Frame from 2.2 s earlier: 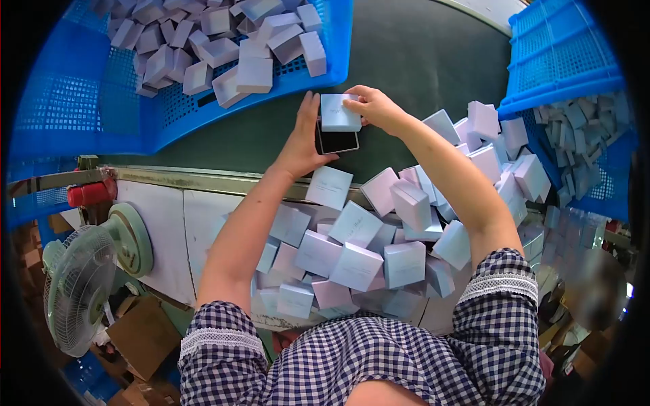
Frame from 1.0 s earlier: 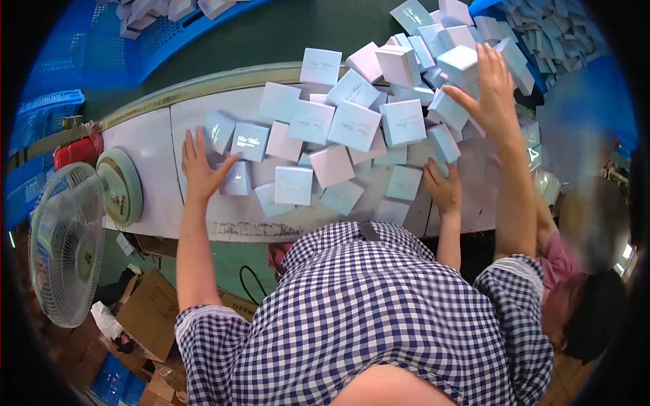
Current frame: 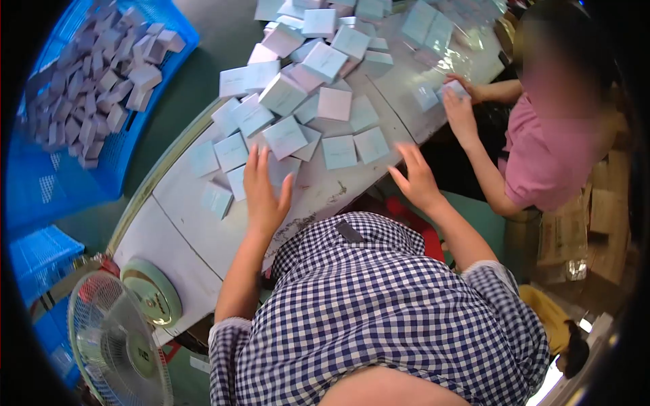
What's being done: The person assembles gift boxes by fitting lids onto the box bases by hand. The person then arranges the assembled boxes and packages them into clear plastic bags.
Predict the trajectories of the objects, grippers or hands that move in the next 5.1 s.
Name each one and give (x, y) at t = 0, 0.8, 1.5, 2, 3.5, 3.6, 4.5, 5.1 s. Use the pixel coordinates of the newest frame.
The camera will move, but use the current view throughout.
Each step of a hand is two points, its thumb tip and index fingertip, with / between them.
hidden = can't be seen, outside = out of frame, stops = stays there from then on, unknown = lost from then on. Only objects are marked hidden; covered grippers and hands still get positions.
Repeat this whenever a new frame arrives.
left hand: (286, 181)/(267, 157) (328, 312)/(330, 306) (351, 339)/(352, 331) (398, 298)/(405, 273) (285, 177)/(250, 156) (293, 183)/(273, 159) (359, 135)/(344, 102) (282, 35)/(256, 20)
right hand: (392, 172)/(397, 153) (437, 287)/(438, 280) (497, 262)/(494, 253) (485, 216)/(480, 202) (371, 141)/(387, 99) (381, 147)/(398, 104) (385, 142)/(391, 134) (463, 26)/(466, 29)

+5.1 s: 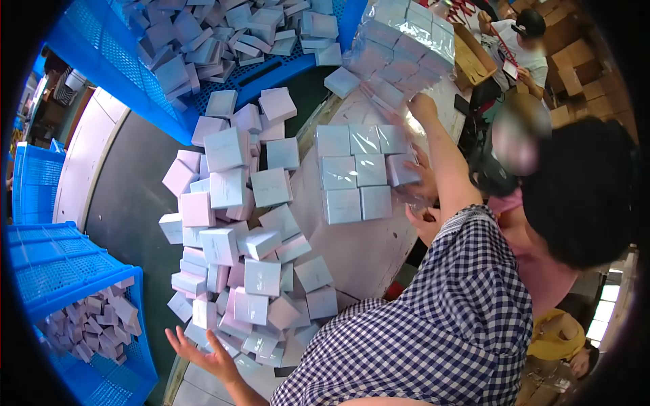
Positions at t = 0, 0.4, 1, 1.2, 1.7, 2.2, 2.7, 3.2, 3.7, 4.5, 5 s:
blue crate of box lids: (218, 51) (218, 51) (218, 51) (218, 51) (218, 51) (218, 51) (218, 51) (218, 51) (207, 18) (165, 71) (139, 110)
left hand: (207, 330)/(179, 327) (197, 305)/(176, 297) (187, 321)/(171, 313) (187, 323)/(171, 314) (183, 317)/(170, 310) (190, 319)/(177, 310) (194, 336)/(181, 327) (173, 305)/(148, 286) (85, 51)/(65, 70) (39, 123)/(32, 131) (24, 213)/(24, 219)
right hand: (401, 102)/(407, 101) (396, 115)/(403, 110) (317, 150)/(303, 147) (360, 76)/(364, 81) (404, 112)/(413, 110) (411, 106)/(414, 107) (417, 95)/(419, 96) (413, 112)/(416, 113) outside outside (219, 19)/(244, 3)

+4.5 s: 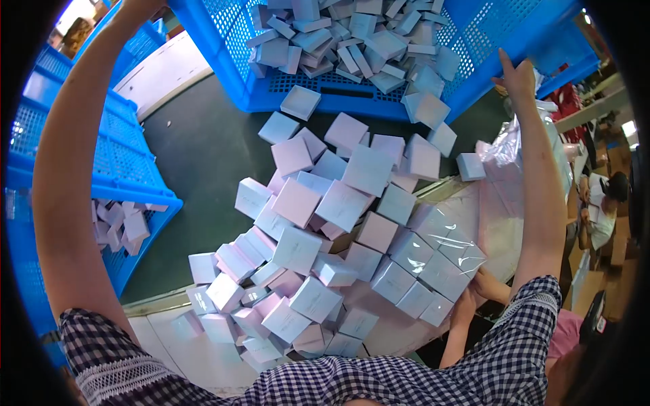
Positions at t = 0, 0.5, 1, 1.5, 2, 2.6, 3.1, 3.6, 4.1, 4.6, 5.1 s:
blue crate of box lids: (350, 46) (299, 62) (261, 76) (216, 30) stops
bunch of pastel box lids: hidden hidden hidden (212, 146) (210, 144) (215, 144) (212, 151) (214, 155) (174, 156) hidden hidden
pastel box lid: hidden hidden hidden (448, 145) (444, 127) (339, 123) hidden hidden hidden hidden hidden
box lid with white interior: hidden hidden hidden (366, 129) (366, 129) (366, 129) (366, 129) (247, 116) (244, 136) hidden hidden
left hand: outside (89, 60)/(84, 65) (66, 104)/(58, 121) (148, 153)/(133, 133) (241, 184)/(227, 161) (221, 151)/(198, 126) (222, 173)/(204, 139) (220, 170)/(206, 153) (170, 150)/(171, 134) (198, 367)/(152, 312) (241, 365)/(213, 352)
right hand: (498, 49)/(510, 59) (460, 59)/(479, 59) (434, 31)/(447, 32) (423, 73)/(428, 54) (454, 145)/(448, 112) (358, 143)/(342, 110) (276, 92)/(264, 50) (254, 141)/(251, 134) (243, 120)/(233, 102) (222, 292)/(192, 234) (271, 383)/(262, 367)

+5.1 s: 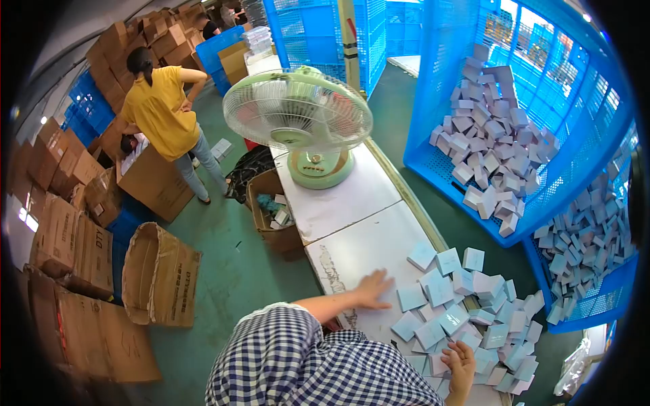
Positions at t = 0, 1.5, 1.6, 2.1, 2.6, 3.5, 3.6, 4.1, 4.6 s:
clear plastic bag: hidden outside outside outside outside outside outside outside (438, 364)
left hand: (388, 306)/(392, 276) (396, 291)/(402, 267) (412, 290)/(418, 267) (460, 297)/(468, 274) (471, 288)/(479, 267) (468, 278)/(472, 264) (467, 278)/(470, 264) (489, 324)/(510, 302) (414, 348)/(410, 344)
right hand: (454, 352)/(459, 341) (448, 377)/(456, 367) (463, 388)/(470, 379) outside outside unknown

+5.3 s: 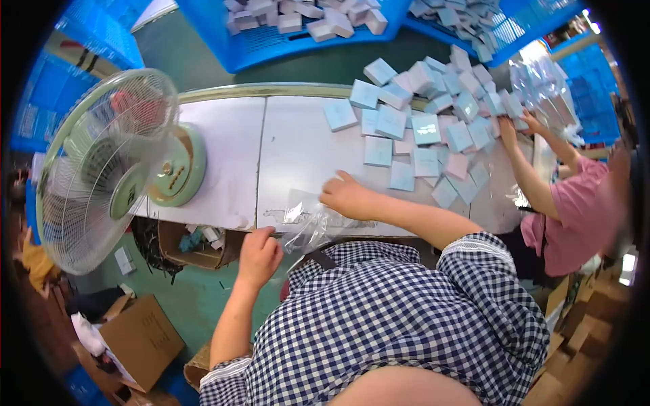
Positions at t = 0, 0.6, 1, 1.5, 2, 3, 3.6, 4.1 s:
clear plastic bag: (308, 223) (321, 177) (288, 162) (321, 205) (251, 66) (279, 176) (299, 193) (294, 176)
stack of pastel gift boxes: (391, 122) (399, 115) (415, 75) (387, 82) (334, 123) (317, 184) (290, 197) (277, 163)
left hand: (279, 249)/(273, 247) (276, 217)/(274, 219) (221, 192)/(226, 208) (345, 224)/(345, 215) (242, 121)/(239, 108) (304, 180)/(300, 178) (347, 196)/(342, 194) (336, 215)/(331, 203)
right hand: (331, 208)/(323, 198) (397, 132)/(403, 111) (425, 83)/(418, 67) (387, 98)/(394, 69) (339, 160)/(346, 119) (327, 203)/(321, 177) (302, 199)/(299, 173) (284, 183)/(284, 159)

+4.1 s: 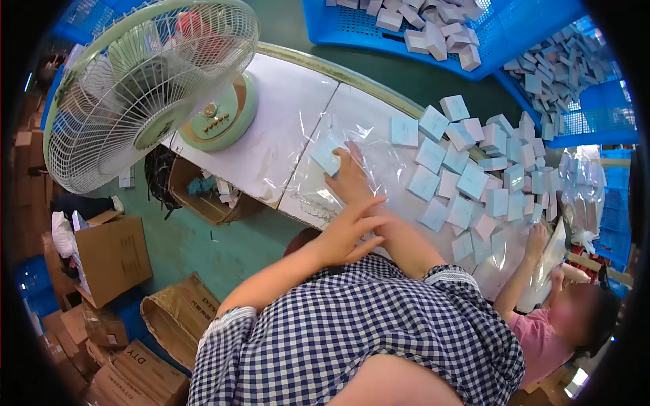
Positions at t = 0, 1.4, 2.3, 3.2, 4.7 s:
clear plastic bag: (345, 178) (351, 178) (354, 155) (343, 153) (355, 152)
stack of pastel gift boxes: (329, 154) (332, 142) (348, 108) stops
stack of pastel gift boxes: hidden (464, 135) (465, 136) (367, 201) (319, 123)
left hand: (373, 236)/(373, 222) (329, 201)/(324, 203) (320, 179)/(302, 160) (340, 187)/(340, 184) (350, 200)/(351, 196)
right hand: (327, 176)/(337, 153) (336, 159)/(336, 132) (456, 151)/(473, 145) (379, 212)/(385, 182) (461, 199)/(470, 182)

